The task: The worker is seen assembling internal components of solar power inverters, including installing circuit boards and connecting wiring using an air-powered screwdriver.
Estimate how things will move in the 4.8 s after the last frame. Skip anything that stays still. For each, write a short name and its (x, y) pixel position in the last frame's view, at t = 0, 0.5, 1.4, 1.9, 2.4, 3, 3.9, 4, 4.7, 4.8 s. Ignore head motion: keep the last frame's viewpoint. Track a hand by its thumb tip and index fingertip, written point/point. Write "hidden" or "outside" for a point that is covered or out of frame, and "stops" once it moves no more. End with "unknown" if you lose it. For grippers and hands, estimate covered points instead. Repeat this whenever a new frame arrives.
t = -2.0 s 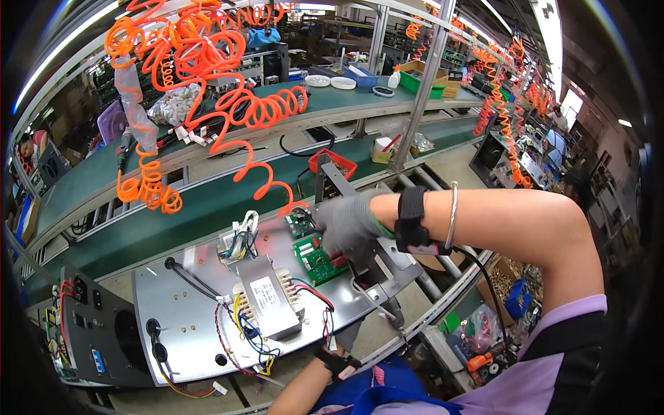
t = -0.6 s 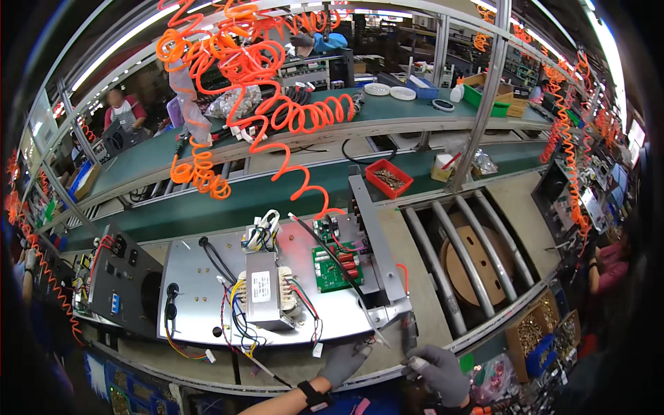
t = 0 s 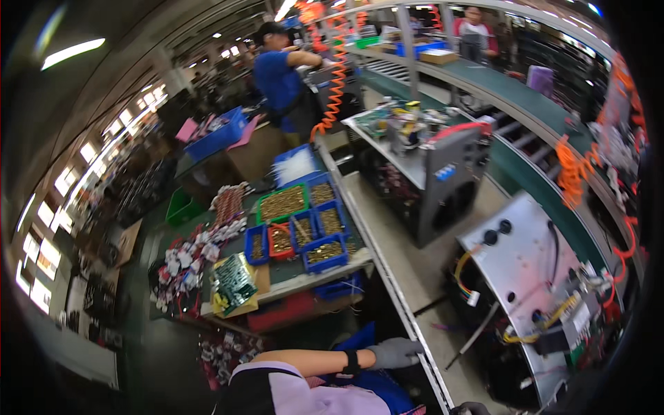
white circuit breaker with red wires: hidden hidden (182, 196) (314, 225) hidden hidden hidden hidden (577, 377) (576, 379)
black sleeved cable with white connector: hidden hidden hidden hidden (573, 378) hidden hidden hidden (587, 320) hidden
left hand: (417, 360)/(421, 352) (246, 266)/(245, 264) (183, 186)/(192, 193) (255, 158)/(350, 128) (537, 397)/(541, 394) (572, 388)/(568, 386) (561, 373)/(565, 368) (559, 375)/(564, 369) (553, 383)/(569, 356) (538, 388)/(555, 364)
right hand: (471, 409)/(463, 407) (345, 308)/(350, 310) (278, 271)/(290, 253) (306, 242)/(362, 213) unknown

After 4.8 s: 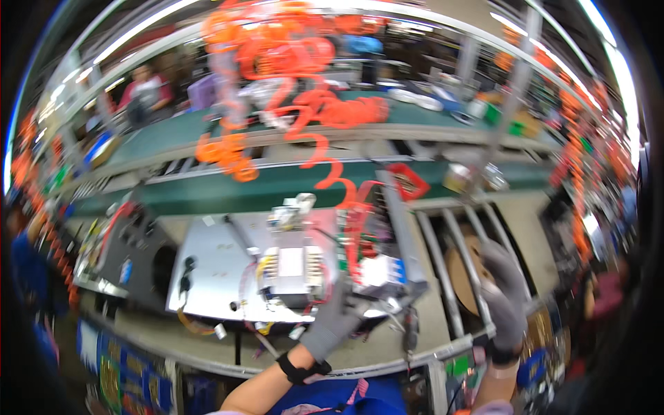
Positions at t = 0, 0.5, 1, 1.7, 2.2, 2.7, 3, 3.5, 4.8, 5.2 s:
silver air screwdriver: (410, 330) hidden hidden hidden hidden hidden hidden hidden (441, 314) (489, 311)
left hand: (365, 310)/(355, 283) (262, 386)/(258, 378) (155, 389)/(149, 388) (141, 382)/(140, 381) (127, 386)/(128, 384) (133, 392)/(137, 389) (133, 392)/(138, 389) (148, 394)/(146, 388) (350, 361)/(354, 370) (366, 344)/(375, 348)
right hand: (482, 287)/(480, 254) (388, 372)/(386, 367) (298, 395)/(302, 388) (262, 411)/(268, 404) (265, 412)/(269, 403) outside/(272, 412) outside/(273, 414) outside/(282, 414) (441, 318)/(438, 317) (497, 320)/(503, 290)

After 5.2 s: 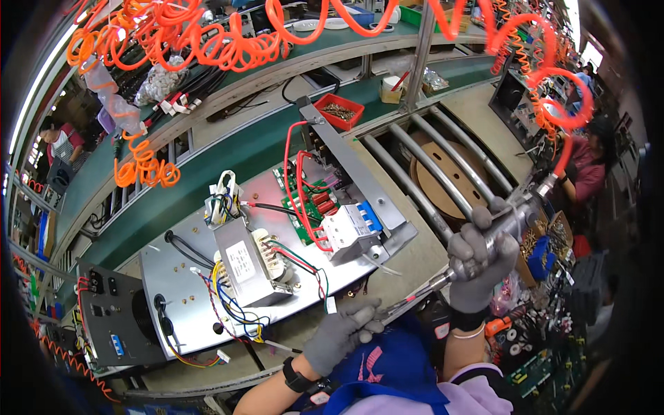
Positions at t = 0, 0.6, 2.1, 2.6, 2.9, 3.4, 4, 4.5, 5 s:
silver air screwdriver: (496, 237) (532, 239) (495, 193) (488, 192) (480, 187) (467, 166) (450, 161) stops
white circuit breaker with red wires: (350, 230) (350, 230) (350, 230) (350, 230) (350, 230) (345, 227) (332, 241) (338, 239) (354, 234)
small brass screw: hidden hidden hidden hidden (399, 279) (407, 220) (378, 206) (385, 202) (377, 197)
left hand: (368, 307)/(379, 304) (382, 281)/(397, 283) (393, 273)/(401, 275) (395, 271)/(403, 275) (387, 278)/(397, 288) (321, 261)/(330, 257) (347, 265)/(308, 244) (352, 265)/(307, 244) (363, 271)/(318, 232)
right hand: (504, 239)/(498, 201) (528, 250)/(532, 202) (503, 194)/(484, 168) (500, 190)/(476, 167) (491, 174)/(474, 159) (479, 156)/(464, 142) (459, 150)/(448, 138) stops

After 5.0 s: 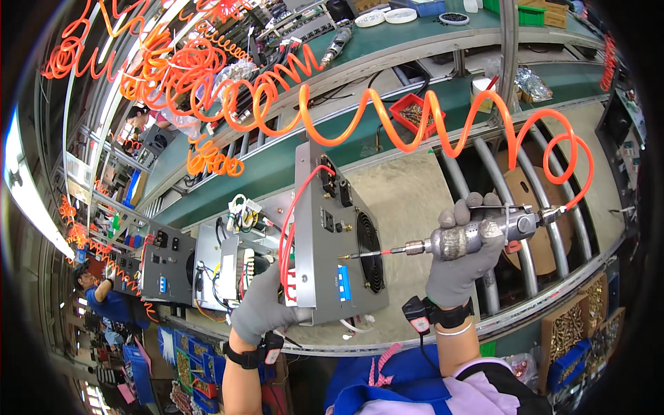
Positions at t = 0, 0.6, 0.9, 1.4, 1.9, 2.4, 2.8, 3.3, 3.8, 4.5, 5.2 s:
silver air screwdriver: (479, 234) (475, 228) (475, 223) (479, 219) (494, 312) (482, 316) (484, 315) (483, 312) (497, 292) (486, 285) (491, 268)
white circuit breaker with red wires: (292, 287) (298, 285) (297, 286) (300, 280) (342, 280) stops
small brass screw: hidden hidden hidden hidden (354, 324) (361, 327) (361, 327) (357, 325) (352, 320) (346, 306) (343, 306)
left hand: (318, 313)/(301, 263) (324, 312)/(308, 260) (327, 312)/(311, 260) (310, 311)/(299, 270) (339, 337)/(351, 320) (338, 334)/(350, 323) (338, 328)/(355, 327) (346, 328)/(366, 331) (300, 333)/(306, 315) (287, 282)/(295, 247) (294, 276)/(292, 253)
right hand: (490, 225)/(491, 197) (484, 216)/(485, 190) (481, 214)/(481, 189) (494, 210)/(488, 186) (505, 309)/(516, 260) (487, 322)/(497, 270) (488, 322)/(497, 270) (485, 318)/(494, 268) (515, 288)/(516, 249) (498, 285)/(500, 244) (507, 262)/(507, 229)

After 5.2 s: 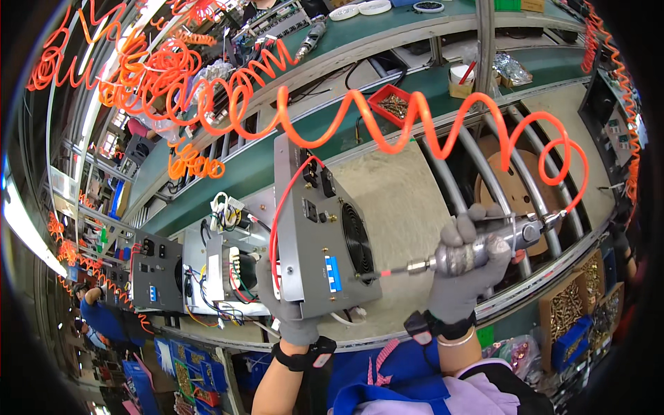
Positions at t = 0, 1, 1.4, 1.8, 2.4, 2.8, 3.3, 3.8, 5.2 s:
silver air screwdriver: (482, 248) (458, 215) (457, 219) (459, 215) (451, 208) (472, 198) (453, 251) (439, 279) hidden
red and black twisted wire: hidden hidden hidden hidden hidden (197, 292) (197, 292) (197, 292) (260, 334)
left hand: (281, 272)/(277, 248) (277, 272)/(283, 259) (269, 271)/(277, 253) (267, 277)/(263, 258) (281, 265)/(281, 247) (329, 351)/(309, 341) (291, 358)/(286, 353) (226, 289)/(215, 275) (221, 327)/(231, 318)
right hand: (498, 240)/(495, 206) (468, 205)/(465, 179) (467, 208)/(462, 184) (469, 212)/(462, 174) (462, 197)/(452, 177) (485, 181)/(469, 167) (446, 240)/(447, 237) (452, 274)/(462, 260) (272, 352)/(277, 348)

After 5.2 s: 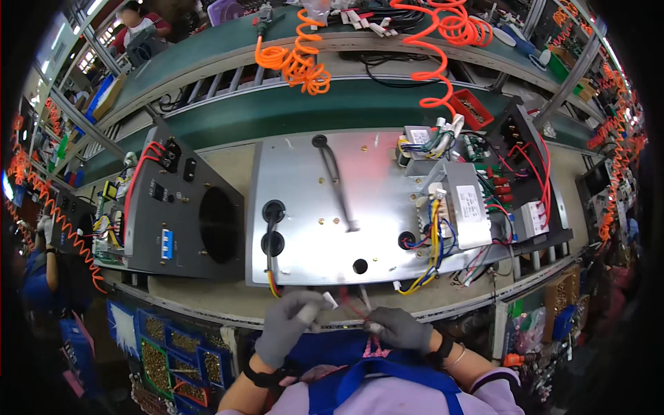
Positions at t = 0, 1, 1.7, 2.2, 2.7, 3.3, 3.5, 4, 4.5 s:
red and black twisted wire: (355, 309) (353, 273) (378, 240) (402, 240) (397, 237) (379, 231) (376, 254) (380, 273) (454, 291)
left hand: (318, 304)/(319, 289) (273, 250)/(305, 227) (279, 297)/(286, 290) (292, 265)/(298, 255) (288, 260)/(297, 256) (286, 235)/(294, 233) (282, 243)/(290, 241) (290, 238)/(298, 237) (268, 228)/(277, 228)
right hand: (368, 331)/(367, 325) (367, 339)/(367, 337) (392, 294)/(388, 298) (400, 272)/(387, 279) (397, 271)/(386, 273) (383, 281)/(377, 276) (363, 322)/(362, 314) (388, 363)/(370, 373) (490, 358)/(511, 337)

